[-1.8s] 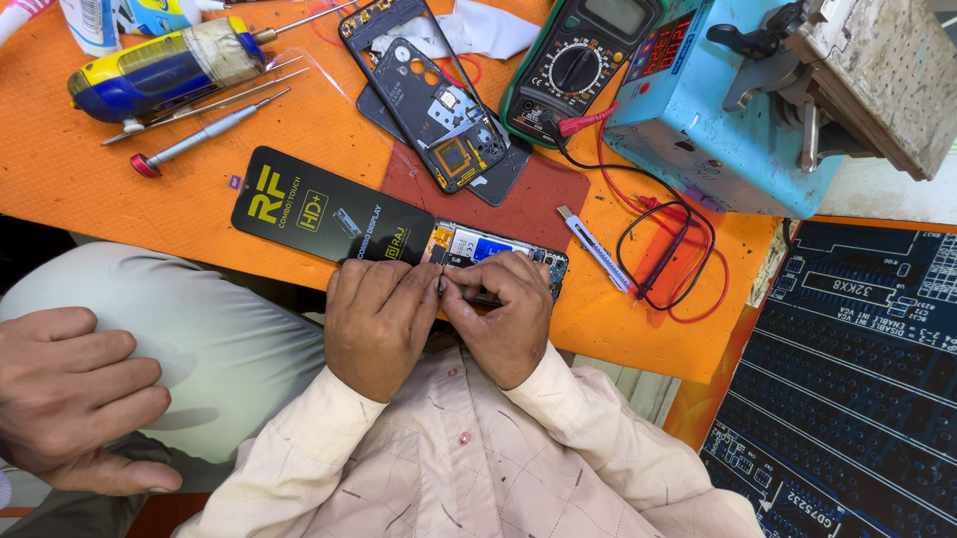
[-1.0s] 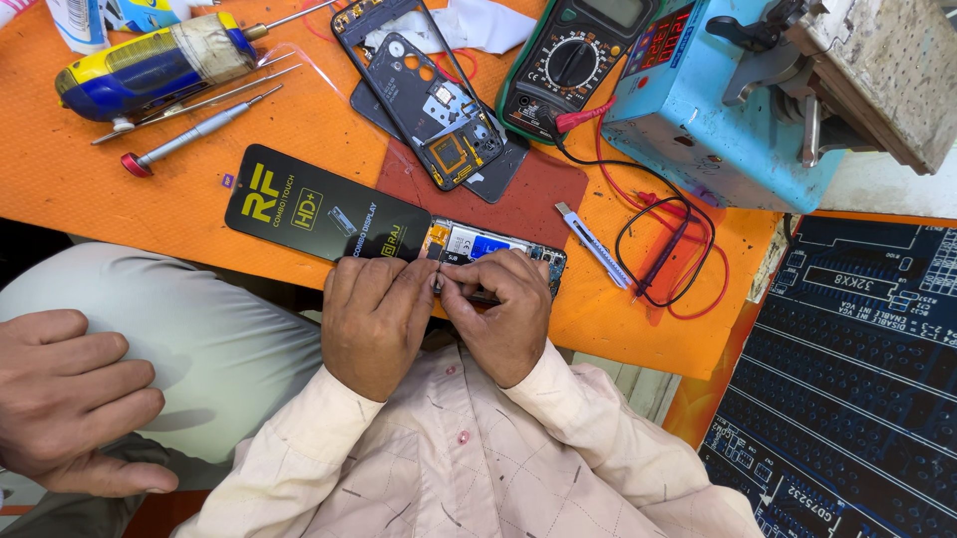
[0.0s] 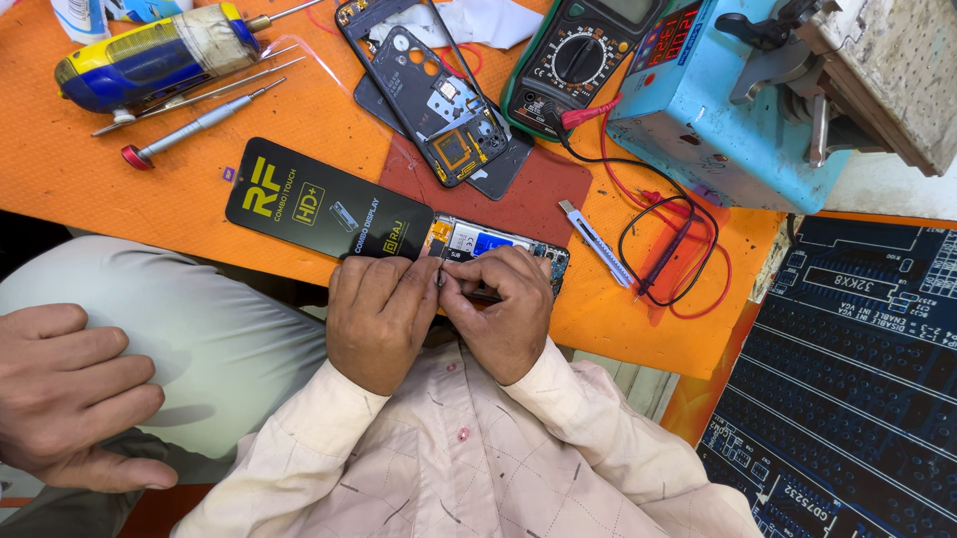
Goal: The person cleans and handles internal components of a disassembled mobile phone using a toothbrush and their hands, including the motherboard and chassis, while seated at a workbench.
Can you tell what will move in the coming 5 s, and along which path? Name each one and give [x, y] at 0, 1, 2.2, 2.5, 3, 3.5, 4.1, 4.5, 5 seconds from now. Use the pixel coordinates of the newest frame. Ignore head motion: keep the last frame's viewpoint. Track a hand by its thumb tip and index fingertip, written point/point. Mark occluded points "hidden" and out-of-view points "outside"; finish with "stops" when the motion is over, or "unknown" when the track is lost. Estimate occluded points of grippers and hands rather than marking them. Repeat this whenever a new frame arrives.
phone display panel with black RF film and blue back: [329, 203] [319, 204] [410, 266] [398, 319] [364, 285] [318, 245] [309, 164] [215, 103] [118, 76]
open phone chassis with motherboard and blue-labelled battery: [498, 262] [473, 259] stops
left hand: [432, 280]/[432, 254] [345, 238]/[370, 167] [392, 357]/[397, 223] [320, 319]/[434, 261] [292, 248]/[407, 225] [238, 207]/[352, 181] [199, 187]/[304, 174] [214, 167]/[227, 125] [165, 163]/[139, 111]
right hand: [446, 281]/[452, 273] [474, 278]/[483, 261] [597, 203]/[546, 176] [470, 158]/[427, 190] [401, 181]/[389, 181] [325, 147]/[320, 134] [290, 59]/[285, 31] outside [521, 193]/[523, 151]

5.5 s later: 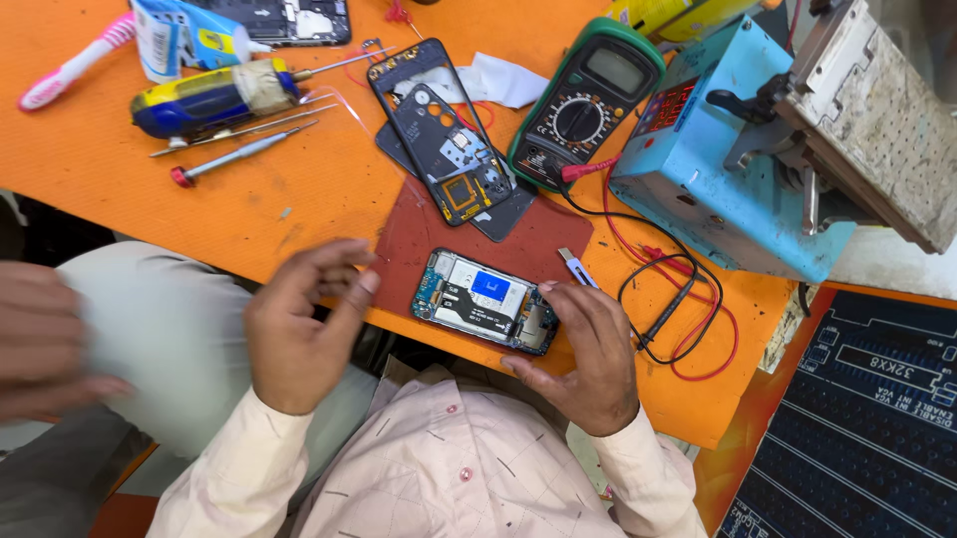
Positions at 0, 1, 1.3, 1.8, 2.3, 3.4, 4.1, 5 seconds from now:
open phone chassis with motherboard and blue-labelled battery: [484, 302] [487, 326] [501, 329] [492, 298] [502, 289] [515, 297] [511, 309] [510, 317]
left hand: [360, 276]/[351, 244] [453, 355]/[425, 298] [452, 352]/[427, 286] [472, 304]/[467, 245] [477, 291]/[473, 249] [491, 300]/[484, 256] [485, 318]/[483, 285] [483, 325]/[480, 296]
right hand: [509, 360]/[549, 290] [488, 363]/[486, 285] [498, 331]/[500, 291] [505, 293]/[505, 247] [502, 303]/[520, 256] [502, 307]/[528, 265] [495, 317]/[524, 281] [490, 327]/[524, 293]

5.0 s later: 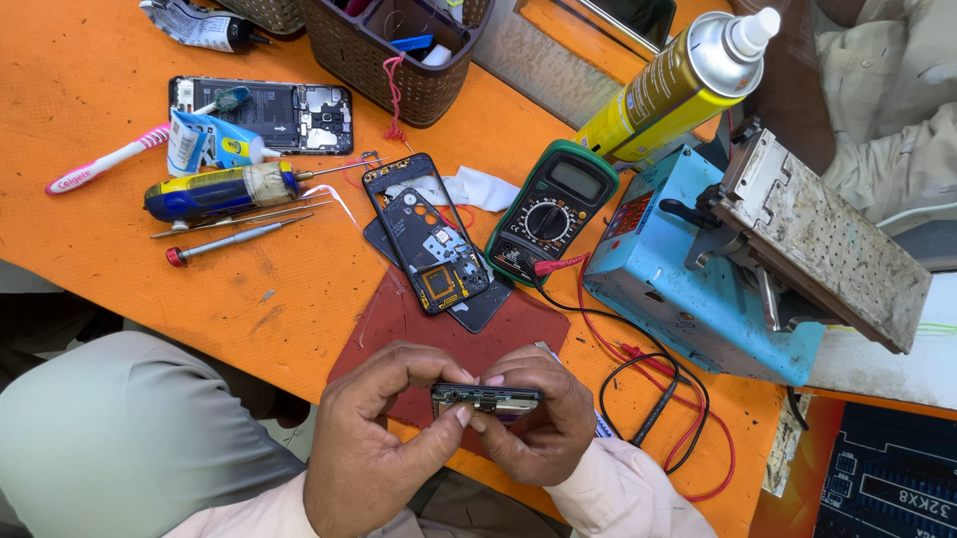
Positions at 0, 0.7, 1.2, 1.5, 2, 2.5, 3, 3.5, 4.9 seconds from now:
open phone chassis with motherboard and blue-labelled battery: [484, 402] [484, 414] [454, 374] [436, 367] [449, 395] [465, 406] [478, 399] [488, 399] [488, 399]
pink and white toothbrush: [147, 142] [147, 142] [147, 142] [147, 142] [147, 142] [147, 142] [171, 131] [300, 22] [663, 63]
left hand: [457, 412]/[455, 380] [461, 423]/[458, 389] [437, 368]/[423, 334] [391, 353]/[380, 305] [407, 394]/[402, 349] [314, 330]/[315, 287] [166, 133]/[149, 103] [253, 103]/[248, 54] [654, 71]/[664, 34]
right hand: [467, 418]/[501, 380] [469, 417]/[505, 387] [441, 427]/[500, 309] [429, 429]/[478, 314] [468, 440]/[471, 349] [485, 452]/[487, 360] [504, 443]/[523, 360] [750, 211]/[812, 156] [750, 109]/[770, 51]

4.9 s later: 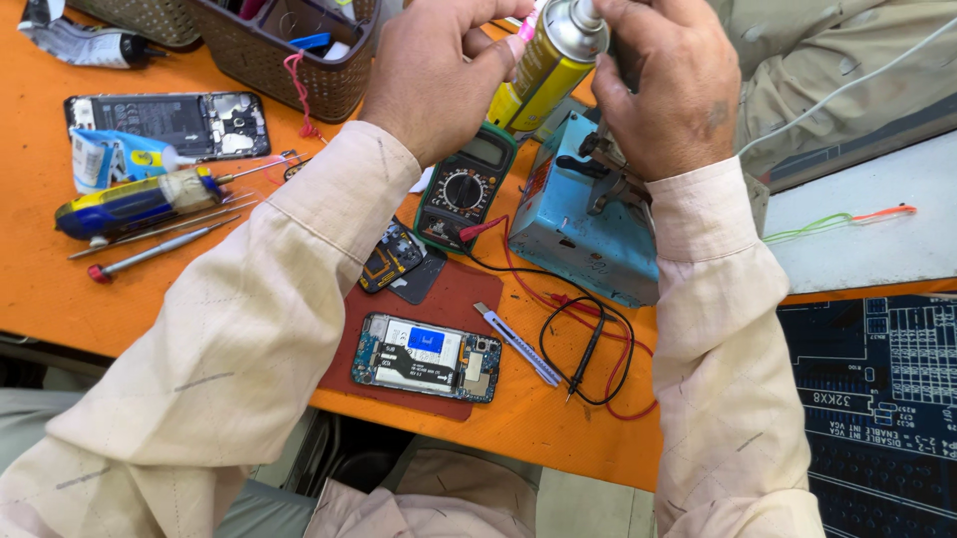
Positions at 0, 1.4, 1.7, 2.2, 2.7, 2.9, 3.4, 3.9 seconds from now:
open phone chassis with motherboard and blue-labelled battery: [426, 359] [422, 372] [409, 337] [417, 330] [432, 326] [428, 325] [435, 328] [427, 327]
pink and white toothbrush: [525, 30] [240, 236] [240, 266] [360, 351] [376, 349] [374, 354] [373, 342] [371, 347]
left hand: [522, 39]/[524, 5] [231, 301]/[233, 257] [236, 326]/[211, 263] [353, 369]/[343, 338] [379, 376]/[397, 323] [383, 374]/[400, 323] stops
right hand: [608, 63]/[608, 9] [386, 388]/[380, 349] [405, 334]/[392, 289] [422, 323]/[422, 286] [433, 316]/[443, 282] [432, 318]/[436, 284] [435, 321]/[443, 290] [430, 321]/[442, 289]

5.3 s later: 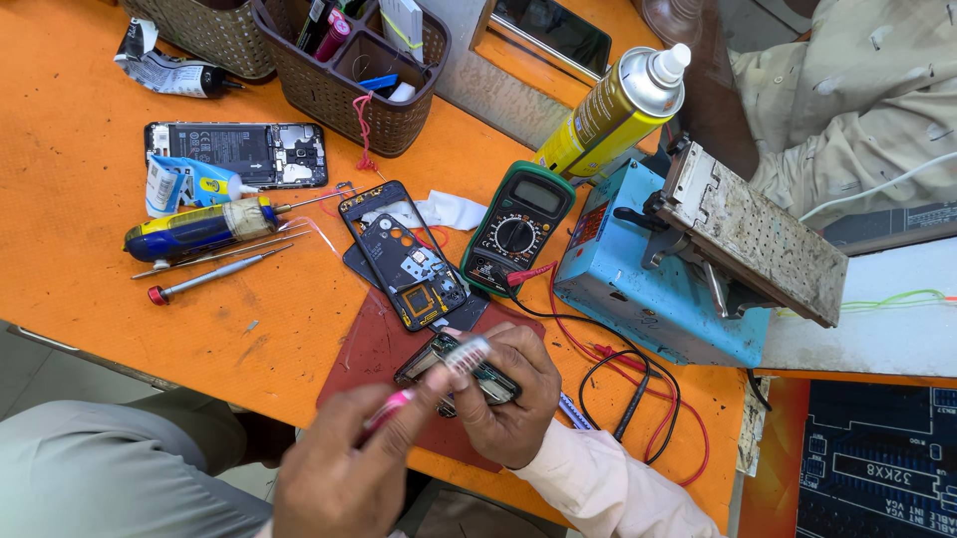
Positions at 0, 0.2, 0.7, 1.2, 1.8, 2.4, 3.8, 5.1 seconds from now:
pink and white toothbrush: [404, 399] [385, 384] [372, 385] [413, 404] [417, 396] [415, 405] [429, 408] [395, 412]
left hand: [409, 415]/[441, 375] [389, 406]/[419, 360] [380, 404]/[398, 355] [414, 421]/[453, 383] [412, 423]/[455, 385] [416, 425]/[456, 392] [422, 439]/[466, 394] [398, 431]/[434, 395]
right hand: [455, 372]/[478, 337] [459, 366]/[466, 334] [458, 357]/[462, 322] [447, 376]/[459, 329] [442, 358]/[455, 319] [442, 359]/[456, 320] [444, 358]/[457, 322] [441, 379]/[450, 341]

